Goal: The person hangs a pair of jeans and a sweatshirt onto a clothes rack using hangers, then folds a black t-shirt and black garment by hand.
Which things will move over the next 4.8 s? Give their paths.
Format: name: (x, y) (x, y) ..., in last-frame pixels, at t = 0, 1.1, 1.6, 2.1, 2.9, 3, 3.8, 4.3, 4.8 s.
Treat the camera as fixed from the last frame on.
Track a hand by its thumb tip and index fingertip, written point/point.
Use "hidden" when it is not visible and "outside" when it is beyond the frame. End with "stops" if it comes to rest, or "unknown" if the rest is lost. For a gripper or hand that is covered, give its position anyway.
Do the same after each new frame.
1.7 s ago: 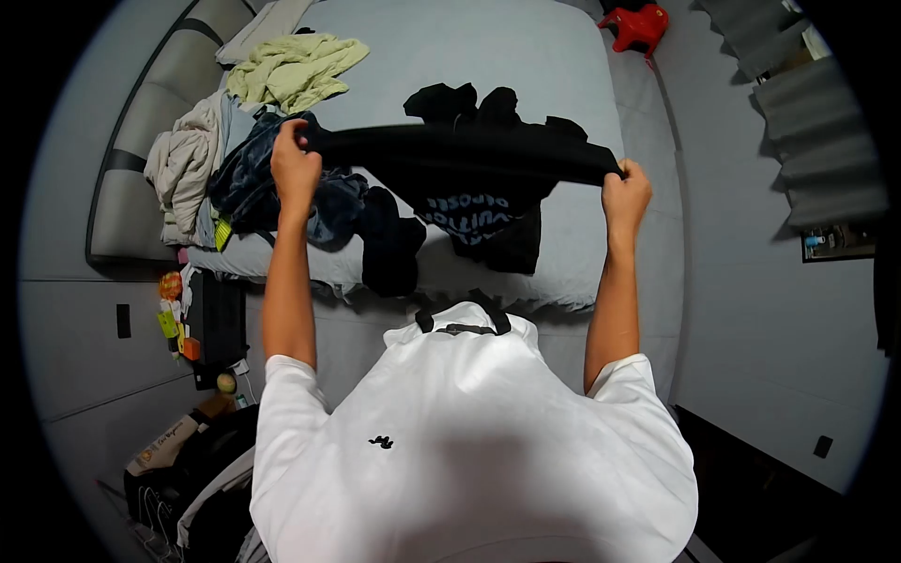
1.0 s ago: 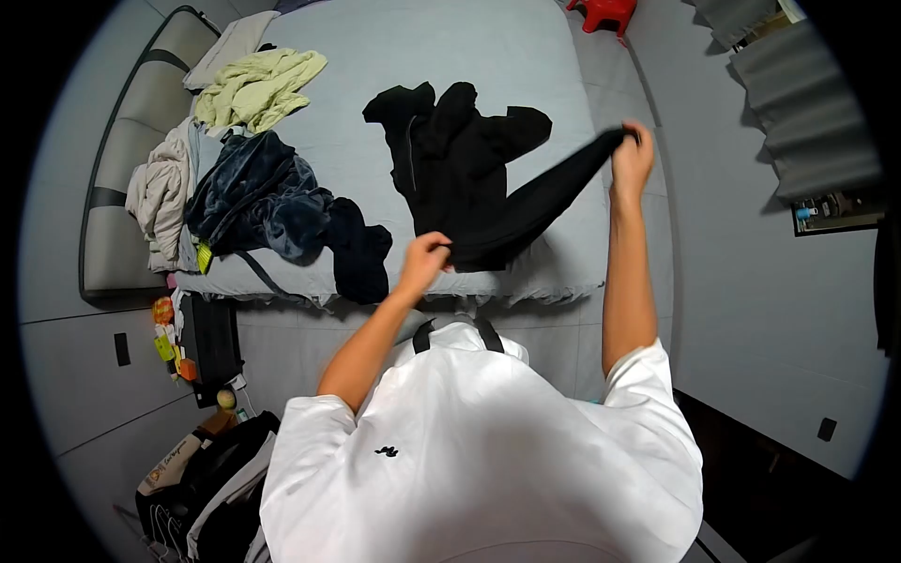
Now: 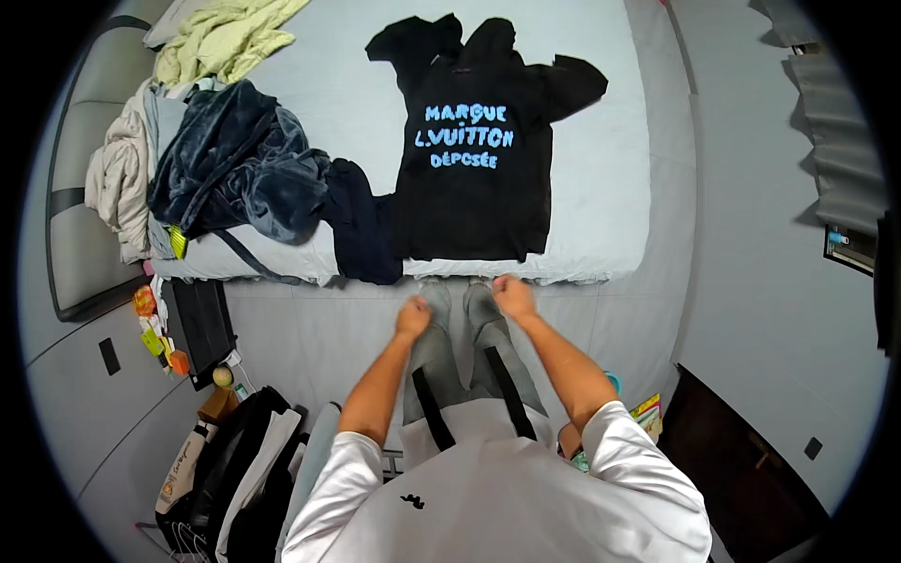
black t-shirt with blue lettering: (472, 162) (491, 288) (533, 122) (491, 207) (479, 205) (478, 199) (475, 192) stops
left hand: (427, 308)/(422, 303) (372, 319)/(349, 294) (274, 137)/(261, 123) (395, 302)/(384, 289) (430, 177)/(420, 174) (436, 173)/(429, 175) (445, 194)/(445, 180) (456, 196)/(458, 199) (436, 169)/(454, 167)
right hand: (496, 287)/(497, 284) (610, 299)/(595, 283) (756, 164)/(739, 142) (567, 290)/(561, 291) (530, 273)/(542, 270) (524, 249)/(538, 239) (461, 175)/(457, 180) (463, 190)/(456, 195) (472, 191)/(465, 195)

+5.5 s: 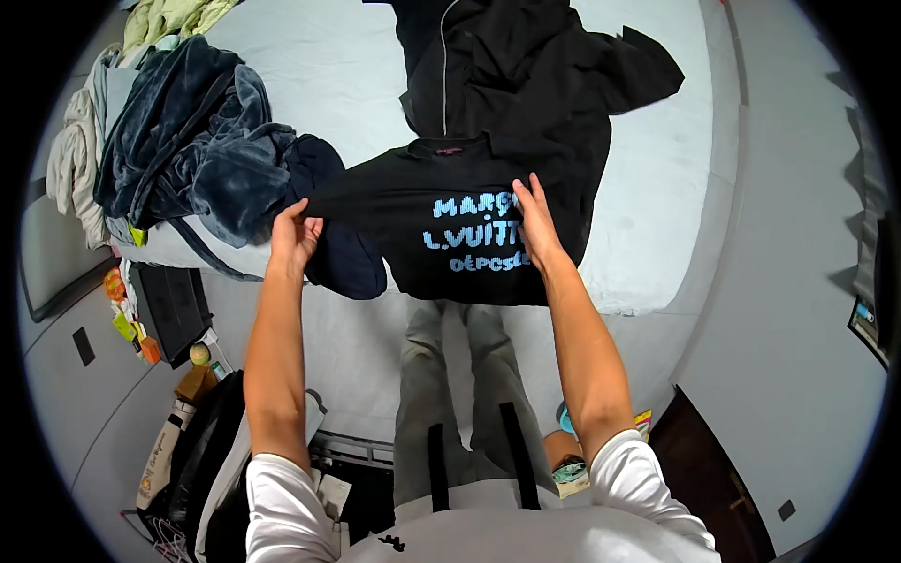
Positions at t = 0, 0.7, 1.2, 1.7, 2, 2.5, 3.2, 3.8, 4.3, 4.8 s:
black t-shirt with blue lettering: (458, 221) (468, 218) (469, 209) (482, 223) (492, 224) (486, 225) (485, 230) (478, 247) (476, 266) (478, 275)
left hand: (303, 197)/(304, 196) (525, 187)/(505, 171) (486, 183)/(498, 187) (383, 203)/(370, 198) (308, 212)/(300, 217) (339, 191)/(326, 193) (416, 261)/(401, 256) (426, 316)/(418, 302) (412, 349)/(411, 328) (397, 368)/(390, 330)
right hand: (517, 180)/(533, 177) (535, 209)/(538, 193) (517, 207)/(512, 199) (631, 192)/(633, 200) (660, 194)/(656, 193) (621, 196)/(605, 208) (540, 247)/(561, 221) (534, 325)/(530, 323) (535, 358)/(534, 356) (554, 356)/(564, 334)

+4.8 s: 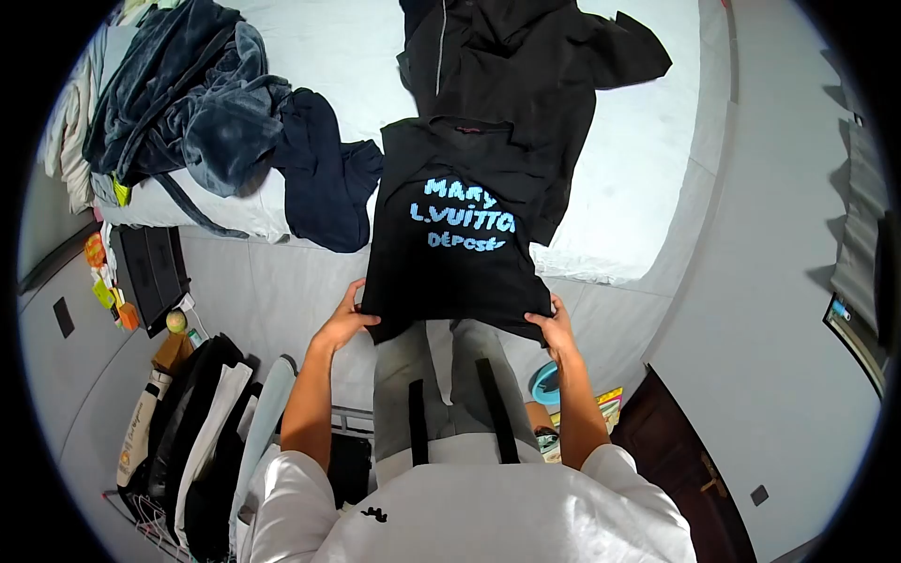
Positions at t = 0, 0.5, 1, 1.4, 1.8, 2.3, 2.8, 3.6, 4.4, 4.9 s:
black t-shirt with blue lettering: (460, 228) (461, 187) (460, 175) (441, 179) (437, 182) (409, 162) (426, 174) (435, 152) (335, 231) (184, 495)
left hand: (377, 317)/(372, 280) (362, 160)/(360, 144) (358, 176)/(340, 171) (436, 216)/(439, 223) (410, 220)/(409, 212) (375, 218)/(365, 209) (382, 214)/(374, 220) (387, 176)/(371, 190) (313, 244)/(307, 206) (192, 501)/(183, 466)
right hand: (531, 312)/(542, 291) (558, 184)/(569, 159) (553, 145)/(569, 125) (456, 157)/(471, 122) (461, 157)/(480, 146) (479, 191)/(485, 179) (462, 197)/(494, 186) (476, 161)/(504, 165) (417, 302)/(428, 297) (228, 523)/(186, 505)

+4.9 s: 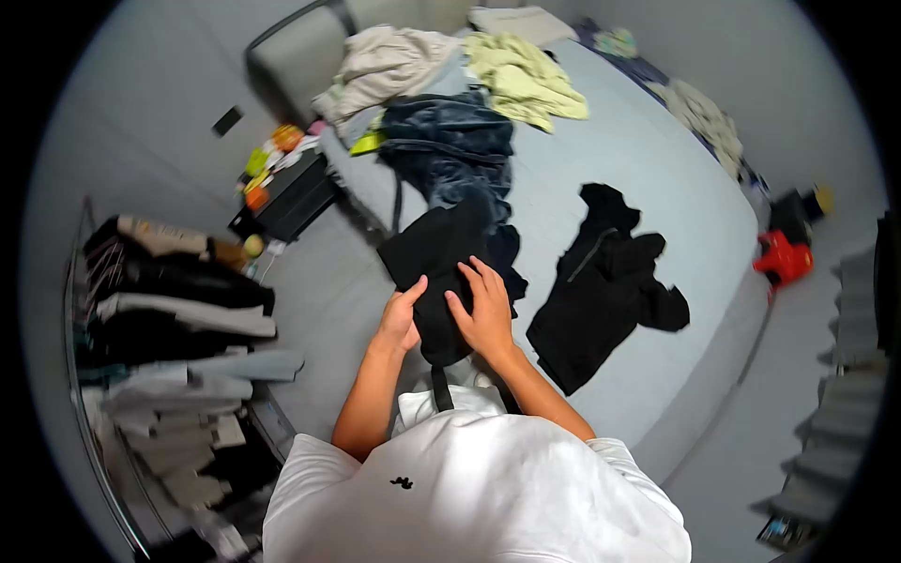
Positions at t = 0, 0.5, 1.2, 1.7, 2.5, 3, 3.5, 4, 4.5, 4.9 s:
black t-shirt with blue lettering: (439, 267) (316, 379) (183, 498) (181, 450) (152, 301) (139, 294) (119, 337) (120, 344) (148, 337) (169, 356)
left hand: (424, 275)/(437, 266) (370, 392)/(326, 357) (184, 516)/(164, 494) (175, 475)/(165, 454) (131, 322)/(138, 308) (123, 309)/(130, 308) (110, 347)/(107, 358) (113, 355)/(113, 363) (134, 349)/(138, 358) (154, 372)/(159, 380)
right hand: (452, 296)/(464, 266) (338, 359)/(308, 359) (179, 510)/(162, 487) (167, 434)/(179, 431) (149, 271)/(148, 272) (134, 265)/(131, 264) (117, 308)/(113, 312) (114, 315)/(111, 318) (141, 307)/(138, 307) (160, 326)/(160, 328)

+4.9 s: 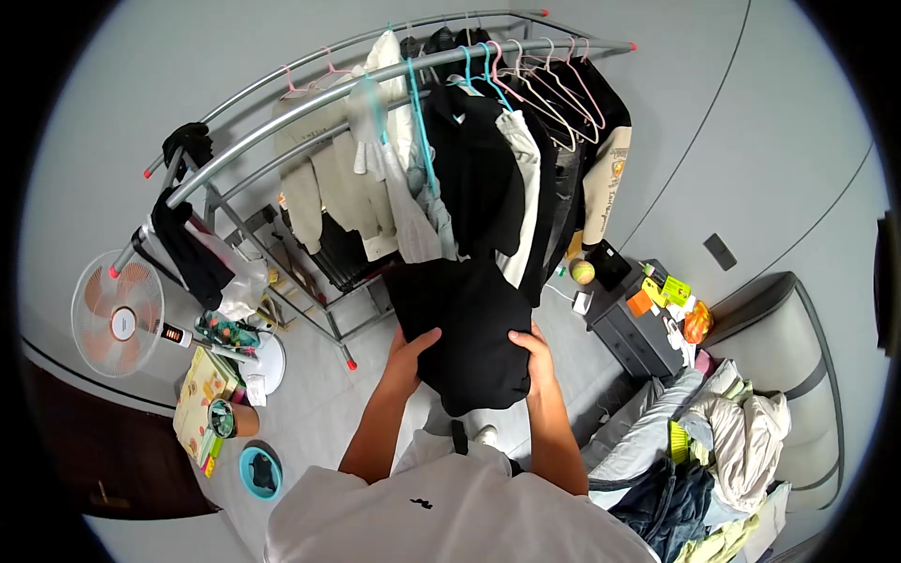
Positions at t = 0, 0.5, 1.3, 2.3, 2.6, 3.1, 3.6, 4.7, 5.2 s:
black t-shirt with blue lettering: (465, 331) (290, 213) (210, 183) (219, 183) (219, 183) (219, 183) hidden hidden hidden
left hand: (437, 330)/(426, 307) (249, 211)/(232, 184) (199, 199)/(190, 163) (294, 285)/(297, 279) (369, 324)/(379, 322) (471, 482)/(480, 481) outside outside outside
right hand: (510, 336)/(506, 309) (326, 207)/(339, 175) (218, 191)/(196, 153) (313, 307)/(311, 299) (403, 353)/(406, 348) (474, 487)/(481, 482) outside outside outside

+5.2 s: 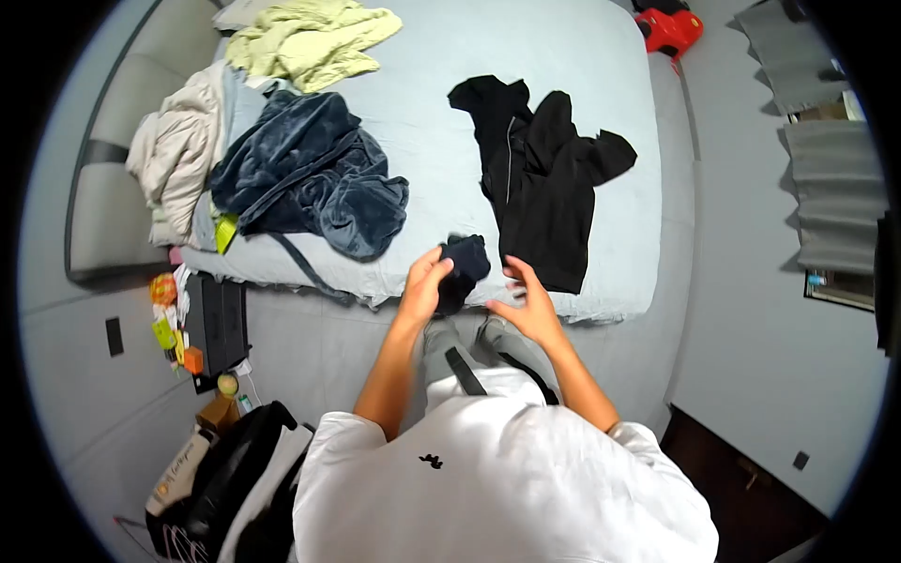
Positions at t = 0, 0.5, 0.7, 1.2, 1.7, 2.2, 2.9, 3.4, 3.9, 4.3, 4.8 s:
navy blue garment: (460, 269) (496, 274) (492, 266) (433, 280) (361, 276) (432, 261) (509, 292) (567, 290) (591, 181) (584, 160) (532, 240)
left hand: (451, 260)/(465, 251) (453, 326)/(457, 328) (444, 290)/(436, 266) (416, 304)/(433, 277) (176, 356)/(189, 330) (205, 261)/(214, 244) (305, 257)/(301, 261) (506, 331)/(499, 288) (505, 276)/(462, 210) (521, 239)/(511, 222) (518, 180)/(537, 194)
right hand: (489, 308)/(511, 259) (549, 273)/(562, 271) (533, 287)/(536, 273) (480, 336)/(469, 285) (499, 262)/(502, 243) (614, 246)/(603, 227) (656, 334)/(664, 352) (598, 251)/(584, 215) (779, 219)/(783, 218) (801, 160)/(778, 113) (574, 303)/(585, 237)

